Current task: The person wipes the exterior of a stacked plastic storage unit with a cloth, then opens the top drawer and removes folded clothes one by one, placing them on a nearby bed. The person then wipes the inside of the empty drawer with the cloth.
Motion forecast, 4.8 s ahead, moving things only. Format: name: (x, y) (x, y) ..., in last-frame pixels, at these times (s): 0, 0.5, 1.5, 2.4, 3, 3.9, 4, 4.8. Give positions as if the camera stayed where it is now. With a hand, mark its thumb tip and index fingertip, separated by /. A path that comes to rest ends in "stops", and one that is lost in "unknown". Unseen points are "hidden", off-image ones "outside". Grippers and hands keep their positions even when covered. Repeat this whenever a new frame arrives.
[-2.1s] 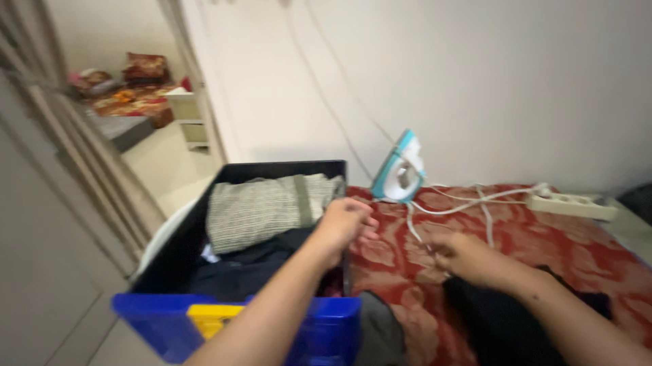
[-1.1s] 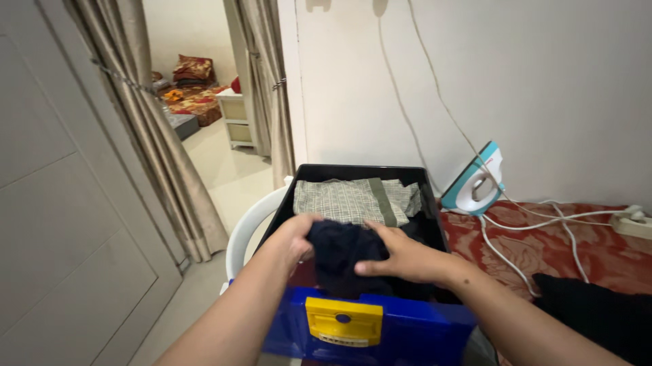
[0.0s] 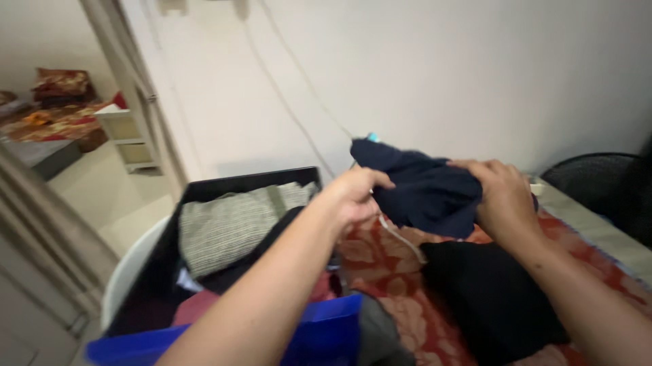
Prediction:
navy shirt with yellow logo: (423, 190) (492, 278) (512, 280) (571, 285) (520, 258) stops
folded black garment: (489, 300) (489, 300) (584, 312) outside hidden hidden hidden hidden
pink and light gray clothes bundle: (204, 307) (204, 307) (204, 307) (204, 307) (204, 307) (250, 300) (250, 299) (228, 295)
left hand: (392, 182)/(400, 170) (461, 273)/(455, 260) (482, 269)/(483, 268) (520, 304)/(508, 282) (322, 199)/(327, 202) (225, 315)/(221, 333) (226, 314)/(224, 333) (218, 273)/(222, 277)
right hand: (465, 191)/(451, 163) (547, 293)/(513, 261) (561, 278)/(554, 260) (605, 287)/(616, 275) (399, 202)/(392, 194) (285, 295)/(310, 292) (284, 296)/(309, 295) (291, 269)/(288, 287)

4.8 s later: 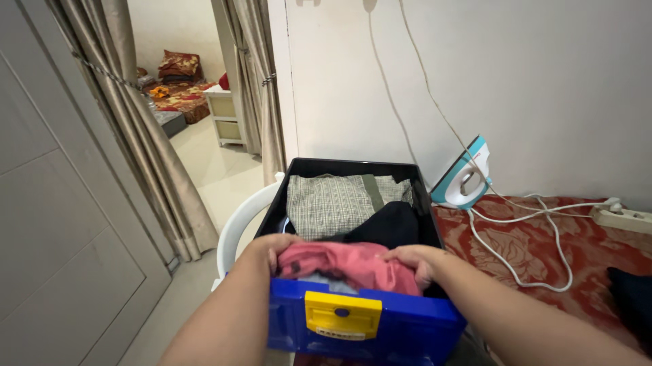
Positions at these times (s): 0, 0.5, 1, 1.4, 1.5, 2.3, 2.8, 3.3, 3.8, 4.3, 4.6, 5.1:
pink and light gray clothes bundle: (344, 264) (357, 242) (467, 198) (651, 197) outside outside outside outside stops
left hand: (311, 244)/(315, 249) (301, 196)/(301, 202) (357, 121)/(360, 129) (503, 114)/(503, 123) (558, 125)/(555, 133) outside (637, 316)/(612, 293) (510, 198)/(513, 206) (326, 193)/(323, 198) (302, 218)/(288, 230) (308, 216)/(294, 236) (326, 190)/(331, 191)
right hand: (378, 257)/(373, 274) (386, 227)/(372, 239) (486, 172)/(458, 178) (651, 179)/(608, 178) outside outside outside outside (427, 194)/(433, 187) (374, 206)/(385, 212) (384, 212)/(384, 228) (386, 194)/(366, 217)

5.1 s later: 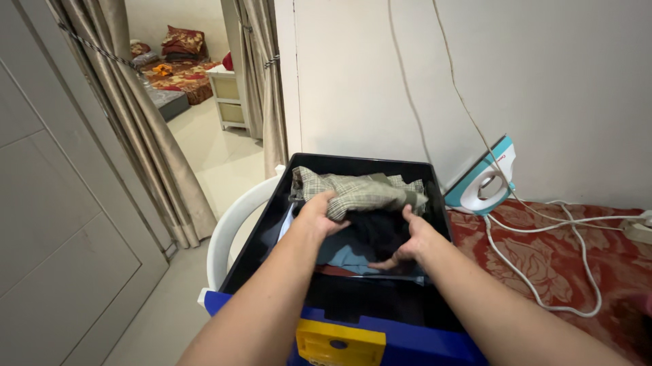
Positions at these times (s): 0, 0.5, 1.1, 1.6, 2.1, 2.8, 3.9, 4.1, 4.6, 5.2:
plaid and black folded clothes: (359, 198) (360, 175) (496, 157) outside outside (634, 263) stops
folded stack of light blue, brown and white shirts: (348, 256) (348, 256) (348, 256) (348, 256) (348, 256) (348, 256) (355, 237) stops
left hand: (337, 191)/(342, 192) (346, 179)/(353, 175) (513, 171)/(515, 165) outside outside (612, 235)/(616, 238) (303, 234)/(303, 246) (304, 242)/(303, 253) (312, 236)/(302, 253) (308, 236)/(302, 256)
right hand: (407, 201)/(381, 225) (405, 181)/(388, 181) (609, 176)/(574, 173) outside outside outside (390, 231)/(399, 234) (393, 237)/(402, 243) (387, 239)/(402, 253) (387, 246)/(410, 264)

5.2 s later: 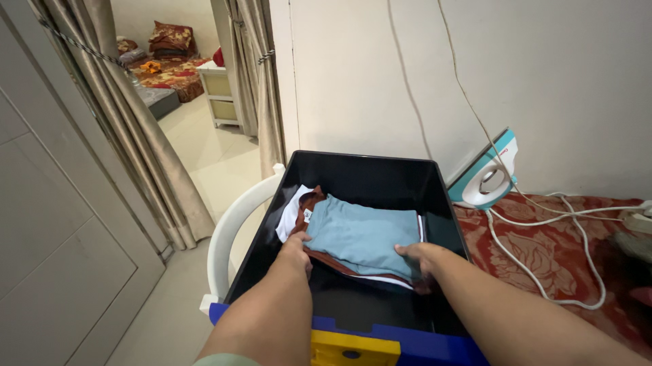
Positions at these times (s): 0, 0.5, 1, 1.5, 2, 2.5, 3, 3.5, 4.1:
folded stack of light blue, brown and white shirts: (357, 239) (353, 238) (356, 232) (410, 183) outside outside outside (546, 351) (546, 351)
left hand: (311, 237)/(306, 257) (305, 232)/(310, 231) (302, 229)/(309, 227) (342, 186)/(340, 159) (546, 247)/(537, 215) outside outside (532, 345)/(532, 350) (248, 333)/(258, 331)
right hand: (393, 245)/(416, 262) (384, 241)/(399, 265) (394, 227)/(392, 234) (464, 183)/(454, 179) outside outside outside outside/(647, 356) outside/(487, 353)

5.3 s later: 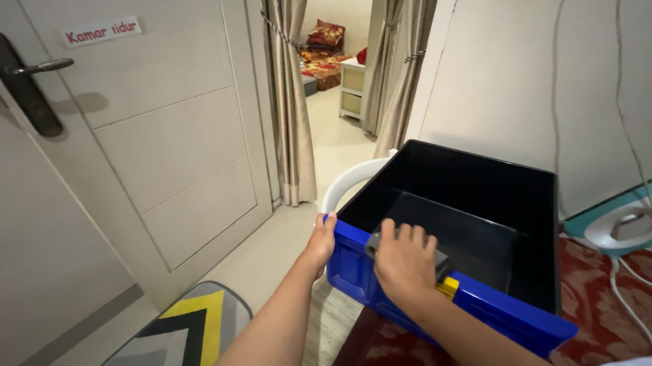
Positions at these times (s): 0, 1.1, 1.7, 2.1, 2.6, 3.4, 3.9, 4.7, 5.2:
black plastic drawer with blue front: (453, 249) (448, 251) (451, 248) (451, 252) (449, 251) (472, 258) (478, 269) (498, 256) (485, 265)
gray wiping cloth: (407, 252) (413, 277) (369, 241) (372, 256) (474, 291) (483, 316) outside outside (541, 344)
left hand: (331, 213)/(335, 217) (322, 215)/(331, 216) (319, 205)/(329, 213) (331, 213)/(331, 218) (337, 211)/(334, 213) (427, 269)/(403, 286) (413, 272)/(397, 286) (412, 260)/(373, 255) (388, 272)/(357, 254)
right hand: (384, 249)/(388, 228) (422, 304)/(410, 281) (350, 245)/(340, 221) (371, 263)/(357, 248) (494, 327)/(488, 323) (468, 319)/(459, 274) (556, 346)/(511, 340) outside (524, 319)/(534, 319)

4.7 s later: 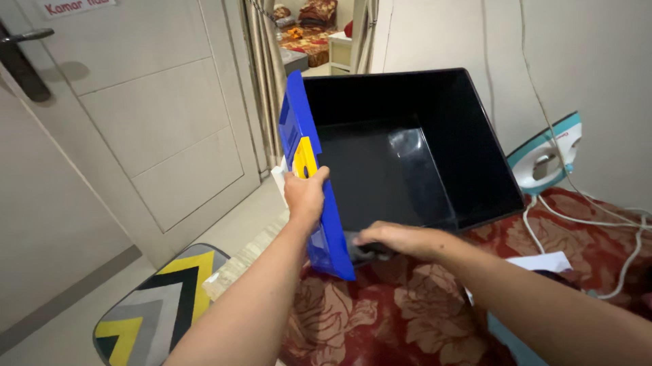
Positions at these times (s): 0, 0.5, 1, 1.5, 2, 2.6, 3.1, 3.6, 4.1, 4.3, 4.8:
black plastic drawer with blue front: (392, 168) (375, 169) (382, 175) (383, 177) (386, 176) (393, 182) (393, 179) (396, 181) (395, 181) (388, 182) (388, 183)
gray wiping cloth: (365, 247) (424, 229) (330, 250) (434, 230) (334, 241) (414, 237) (339, 238) (393, 239) (395, 230) (337, 239) (394, 247)
left hand: (324, 170)/(301, 173) (300, 173)/(283, 167) (300, 187)/(276, 171) (299, 192)/(274, 168) (298, 200)/(271, 169) (298, 205)/(271, 171) (301, 206)/(272, 172) (298, 205)/(273, 174) (297, 201)/(275, 171) (297, 198)/(276, 173) (299, 195)/(278, 171)
right hand: (358, 240)/(370, 256) (419, 219)/(435, 226) (323, 260)/(324, 241) (424, 235)/(438, 231) (317, 254)/(333, 250) (428, 251)/(424, 242) (320, 252)/(325, 244) (407, 253)/(405, 251) (372, 240)/(396, 228) (326, 255)/(338, 241) (399, 259)/(399, 246)

